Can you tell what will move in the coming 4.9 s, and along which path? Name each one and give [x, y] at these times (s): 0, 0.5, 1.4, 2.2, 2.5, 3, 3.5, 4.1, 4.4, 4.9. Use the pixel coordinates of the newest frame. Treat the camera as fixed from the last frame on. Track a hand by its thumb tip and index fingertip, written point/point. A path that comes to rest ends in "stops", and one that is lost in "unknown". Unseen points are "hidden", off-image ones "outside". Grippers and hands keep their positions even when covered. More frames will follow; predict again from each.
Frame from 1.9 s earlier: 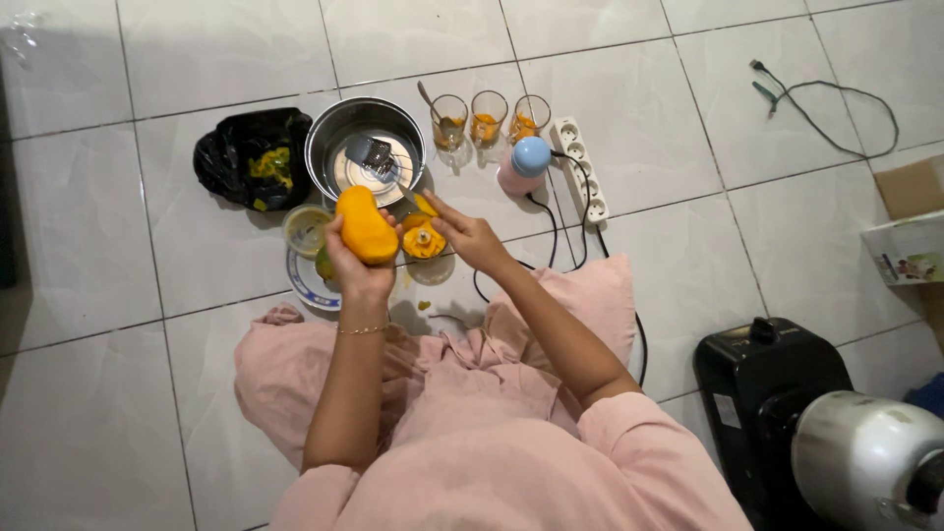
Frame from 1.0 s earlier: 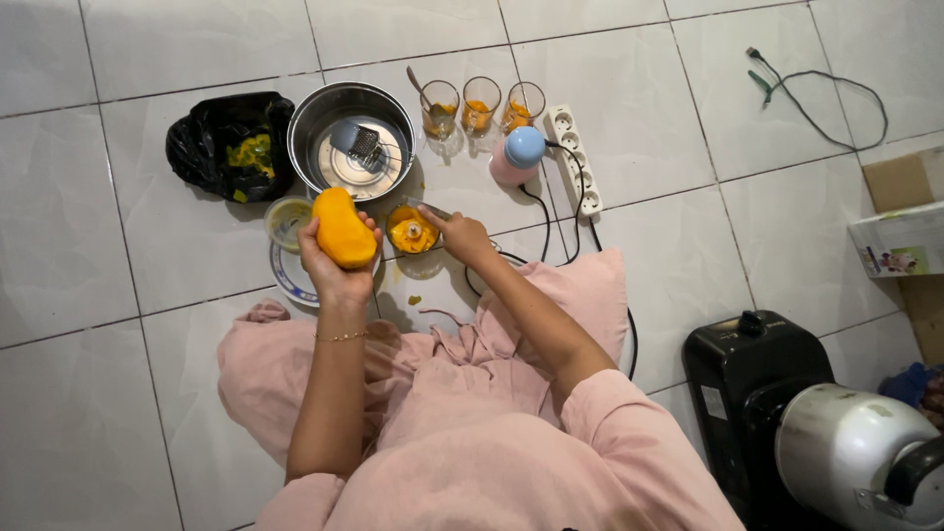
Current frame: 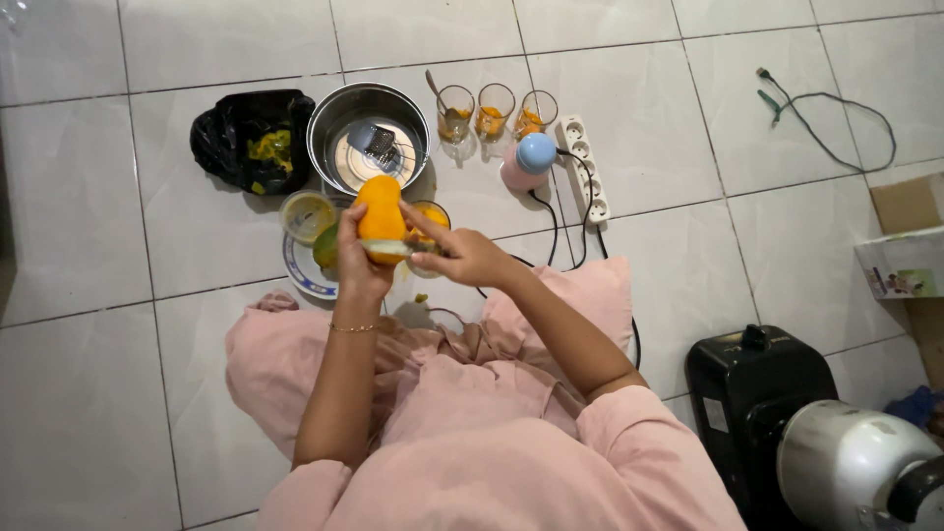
peeled mango: [381, 218] [381, 216] [373, 213] [361, 217] [362, 220] [374, 219] [363, 231] [356, 230] [363, 232] [369, 229]
small kitchen knife: [404, 248] [401, 252] [406, 241] [399, 230] [398, 230] [410, 219] [443, 218] [467, 238] [463, 255] [423, 209]
left hand: [359, 204]/[383, 193] [359, 207]/[376, 193] [356, 211]/[349, 185] [354, 220]/[327, 196] [353, 222]/[329, 203] [361, 223]/[340, 200] [335, 224]/[361, 213] [328, 223]/[354, 210] [334, 225]/[363, 213] [336, 222]/[371, 205]
right hand: [414, 261]/[405, 200] [410, 264]/[407, 201] [407, 251]/[408, 201] [402, 244]/[398, 209] [404, 246]/[394, 214] [421, 239]/[409, 214] [447, 226]/[443, 202] [461, 228]/[448, 225] [440, 230]/[434, 223] [430, 225]/[419, 197]

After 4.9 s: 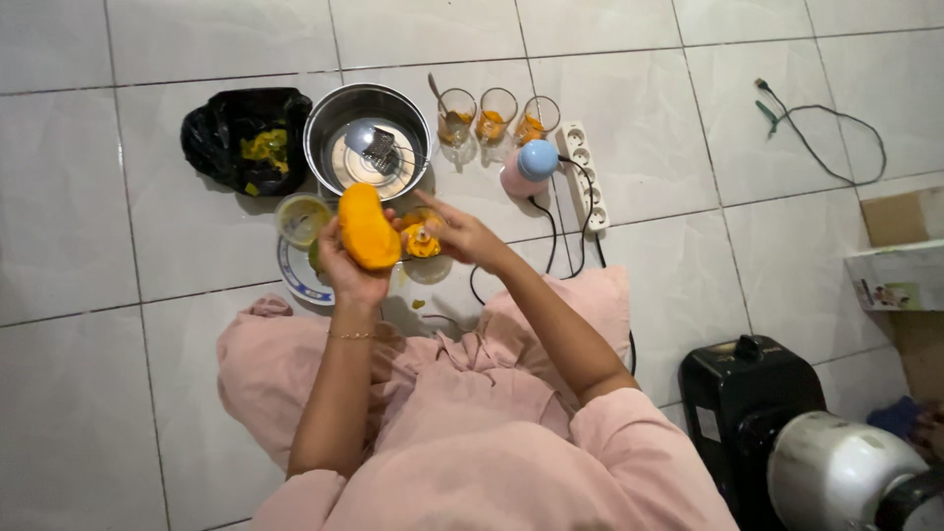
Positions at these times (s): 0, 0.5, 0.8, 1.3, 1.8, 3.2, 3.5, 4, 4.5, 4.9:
peeled mango: [367, 227] [380, 228] [378, 226] [377, 226] [387, 232] [402, 250] [403, 243] [386, 241] stops
small kitchen knife: [422, 208] [399, 253] [396, 250] [401, 246] [412, 245] [415, 211] [438, 210] [443, 261] [425, 212] [430, 203]
left hand: [334, 219]/[370, 203] [346, 214]/[368, 197] [346, 213]/[369, 195] [347, 213]/[375, 196] [357, 216]/[391, 203] [399, 238]/[399, 213] [387, 228]/[405, 213] [364, 218]/[388, 211] [354, 222]/[382, 225] [355, 220]/[391, 219]
right hand: [429, 224]/[418, 195] [407, 264]/[402, 203] [406, 262]/[403, 200] [407, 258]/[413, 200] [416, 256]/[419, 198] [425, 226]/[416, 189] [428, 221]/[431, 192] [401, 222]/[406, 229] [437, 227]/[436, 217] [433, 219]/[429, 201]

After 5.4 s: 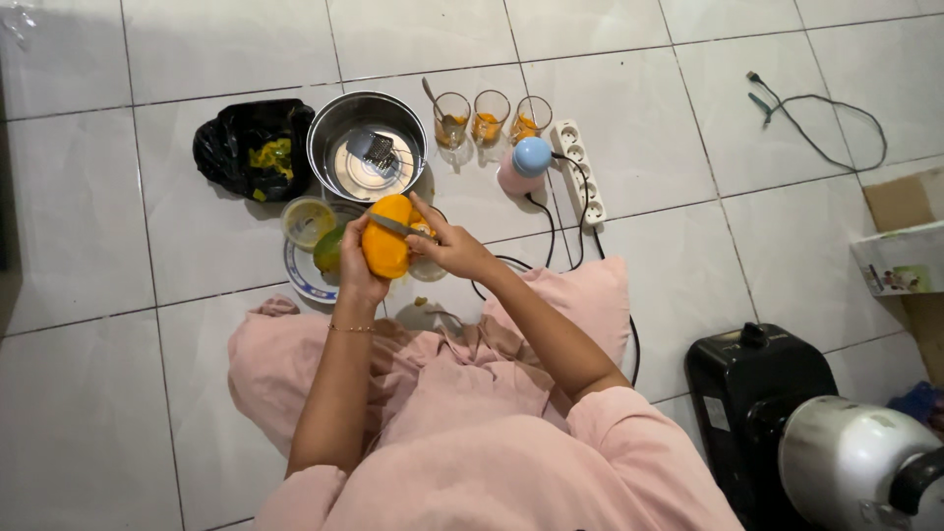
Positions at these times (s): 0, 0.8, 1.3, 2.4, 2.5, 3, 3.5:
small kitchen knife: [404, 230] [407, 228] [404, 222] [436, 224] [437, 228] stops
left hand: [361, 216]/[385, 206] [370, 220]/[403, 217] [371, 221]/[402, 216] [345, 227]/[384, 221] stops
right hand: [413, 242]/[416, 195] [414, 239]/[414, 192] [413, 233]/[409, 200] [454, 244]/[433, 219] [459, 247]/[437, 221] [462, 250]/[436, 231] [450, 249]/[441, 229]

